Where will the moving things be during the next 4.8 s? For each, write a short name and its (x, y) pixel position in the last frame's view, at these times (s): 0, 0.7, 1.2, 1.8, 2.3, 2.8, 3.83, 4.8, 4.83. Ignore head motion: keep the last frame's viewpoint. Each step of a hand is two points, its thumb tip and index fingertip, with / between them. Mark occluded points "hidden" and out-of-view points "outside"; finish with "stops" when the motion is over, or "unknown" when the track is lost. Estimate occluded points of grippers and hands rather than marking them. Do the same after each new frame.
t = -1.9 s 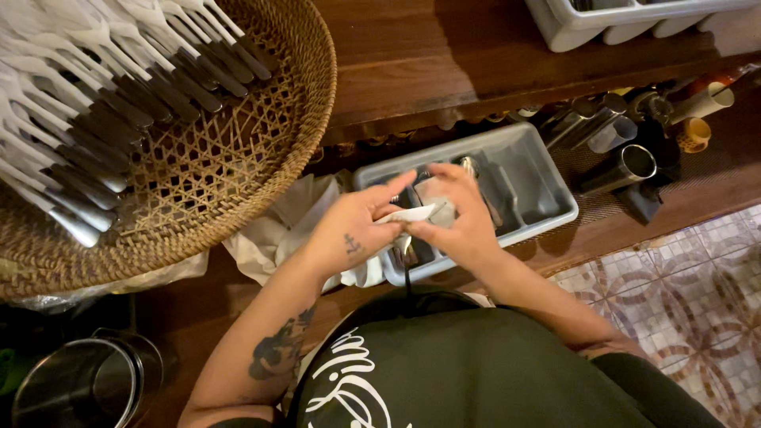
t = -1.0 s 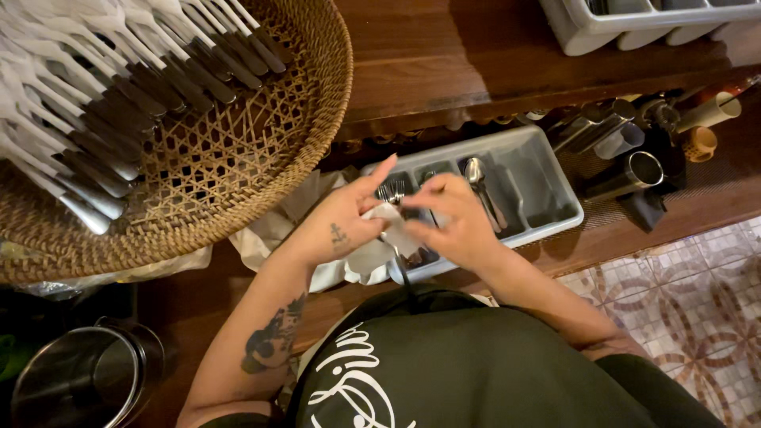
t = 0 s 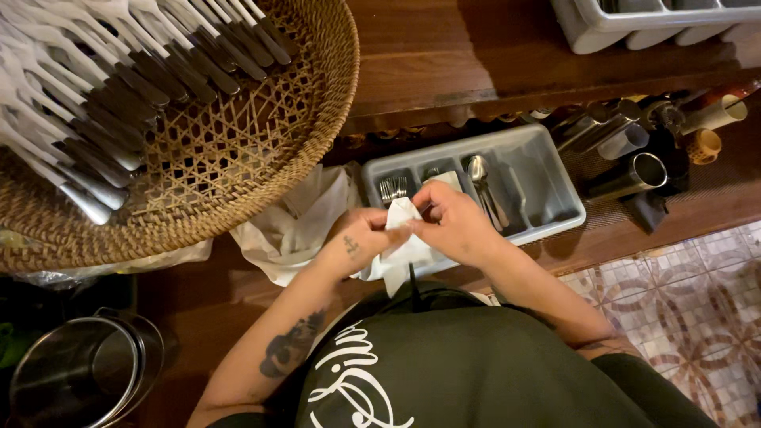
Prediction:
metal fork and spoon set: (411, 271) (408, 266) (400, 262) (391, 253) (392, 230) (398, 228) (410, 232) (403, 214) (403, 214)
white paper napkin: (402, 241) (396, 244) (387, 238) (373, 232) (362, 212) (368, 212) (368, 203) (360, 182) (360, 180)
left hand: (402, 238)/(405, 231) (390, 245)/(398, 219) (385, 230)/(389, 235) (379, 226)/(382, 231) (363, 201)/(369, 196) (368, 210)/(364, 188) (389, 214)/(391, 212) (387, 199)/(393, 200) (387, 200)/(392, 201)
right hand: (410, 222)/(418, 210) (407, 224)/(408, 210) (399, 236)/(406, 235) (387, 267)/(390, 242) (405, 244)/(404, 261) (410, 236)/(410, 256) (419, 245)/(422, 265) (429, 233)/(427, 246) (430, 232)/(428, 244)

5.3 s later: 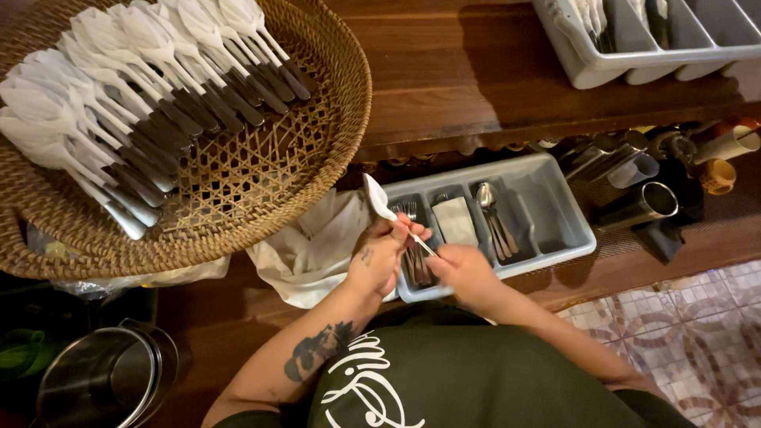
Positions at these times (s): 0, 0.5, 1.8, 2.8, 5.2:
metal fork and spoon set: (408, 229) (422, 230) (184, 131) (105, 185) hidden
white paper napkin: (378, 199) (383, 200) (98, 25) (43, 136) hidden
left hand: (400, 221)/(403, 224) (411, 220)/(415, 223) (184, 135)/(185, 107) (106, 184)/outside unknown
right hand: (435, 261)/(441, 275) (438, 253)/(438, 268) (448, 248)/(462, 218) (454, 257)/(460, 229) (468, 264)/(472, 239)

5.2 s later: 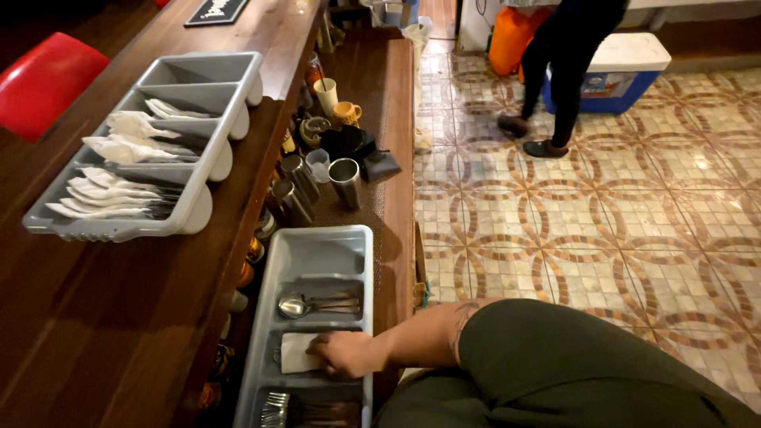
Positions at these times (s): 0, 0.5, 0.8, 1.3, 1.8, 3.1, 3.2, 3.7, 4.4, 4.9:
white paper napkin: (302, 352) (299, 355) (295, 357) (299, 362) (301, 364) outside outside outside outside outside
white paper napkin: hidden hidden hidden hidden hidden (293, 352) (293, 352) (283, 355) (282, 357) (271, 396)
right hand: (327, 371)/(306, 353) (314, 374)/(313, 357) (310, 366)/(311, 354) (321, 363)/(310, 361) (314, 368)/(309, 361) (300, 408)/(298, 405) (301, 394)/(299, 394) (304, 362)/(300, 359) (305, 349)/(301, 348) (276, 390)/(278, 376)

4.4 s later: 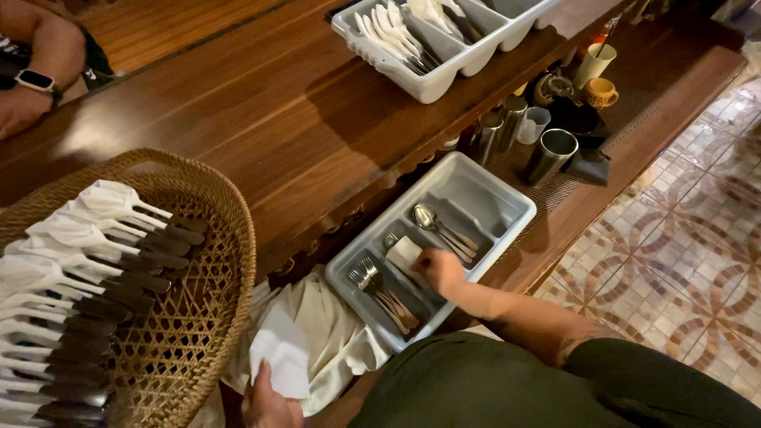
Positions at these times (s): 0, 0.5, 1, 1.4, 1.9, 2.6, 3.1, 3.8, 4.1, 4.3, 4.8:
white paper napkin: (279, 353) (324, 322) (356, 324) (355, 324) (332, 310) (351, 300) (354, 298) (346, 304) (352, 295) (348, 294) (349, 287)
white paper napkin: (407, 256) (396, 271) (369, 299) (379, 304) (386, 308) (387, 313) (382, 312) (378, 317) (381, 305) (377, 305) (373, 311)
left hand: (262, 366)/(260, 364) (299, 328)/(309, 315) (343, 317)/(355, 302) (344, 320)/(361, 307) (307, 322)/(319, 311) (338, 316)/(345, 299) (361, 315)/(361, 297) (351, 316)/(353, 299) (351, 305)/(347, 283) (353, 307)/(339, 282) (336, 306)/(341, 294)
right hand: (421, 265)/(418, 262) (395, 272)/(401, 265) (371, 318)/(372, 299) (371, 304)/(365, 297) (375, 301)/(370, 287) (379, 304)/(369, 294) (374, 300)/(377, 293) (372, 319)/(365, 304) (370, 296)/(364, 289) (369, 294)/(363, 291) (375, 300)/(375, 287)

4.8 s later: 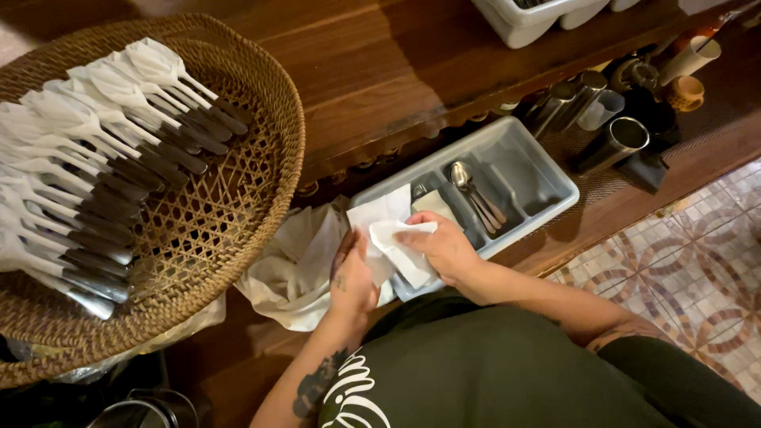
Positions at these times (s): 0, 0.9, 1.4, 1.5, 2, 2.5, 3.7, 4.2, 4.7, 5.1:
white paper napkin: (378, 220) (381, 221) (379, 222) (379, 220) (310, 249) (287, 269) (281, 318) (320, 296) (381, 276) (405, 255)
white paper napkin: (402, 248) (411, 249) (405, 254) (405, 253) (323, 261) (298, 276) (300, 326) (331, 301) (391, 282) (417, 263)
metal spoon: hidden hidden hidden hidden (467, 189) (488, 162) (420, 194) (441, 237) (473, 220) (458, 252)
metal fork: hidden hidden hidden hidden hidden hidden (408, 238) (445, 237) (476, 219) (462, 252)
left hand: (361, 235)/(368, 225) (388, 245)/(378, 211) (382, 240)/(367, 209) (383, 242)/(368, 210) (274, 255)/(274, 236) (246, 272)/(238, 254) (267, 328)/(259, 305) (310, 297)/(306, 284) (369, 278)/(360, 260) (396, 253)/(385, 231)
right hand: (403, 240)/(405, 228) (402, 237)/(394, 229) (400, 238)/(393, 235) (399, 236)/(392, 233) (474, 185)/(474, 185) (488, 182)/(492, 181) (422, 231)/(422, 228) (460, 256)/(447, 244) (494, 237)/(477, 229) (478, 256)/(460, 249)

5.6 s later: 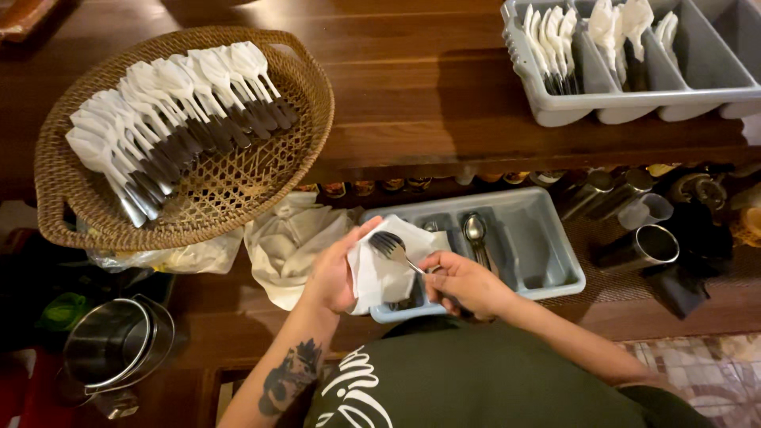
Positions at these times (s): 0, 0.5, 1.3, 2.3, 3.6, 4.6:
white paper napkin: (388, 264) (388, 254) (394, 252) (391, 271) (394, 253) (400, 253)
metal spoon: (411, 264) (400, 268) (413, 284) (418, 289) (418, 297) (426, 286)
metal fork: (413, 264) (400, 267) (412, 280) (418, 287) (418, 297) (426, 286)
left hand: (356, 231)/(381, 221) (382, 227)/(389, 214) (403, 242)/(405, 200) (388, 233)/(422, 234) (391, 238)/(393, 241) (397, 239)/(405, 242)
right hand: (428, 278)/(420, 271) (407, 283)/(405, 276) (428, 257)/(412, 246) (421, 245)/(424, 238) (408, 268)/(414, 233) (406, 241)/(416, 240)

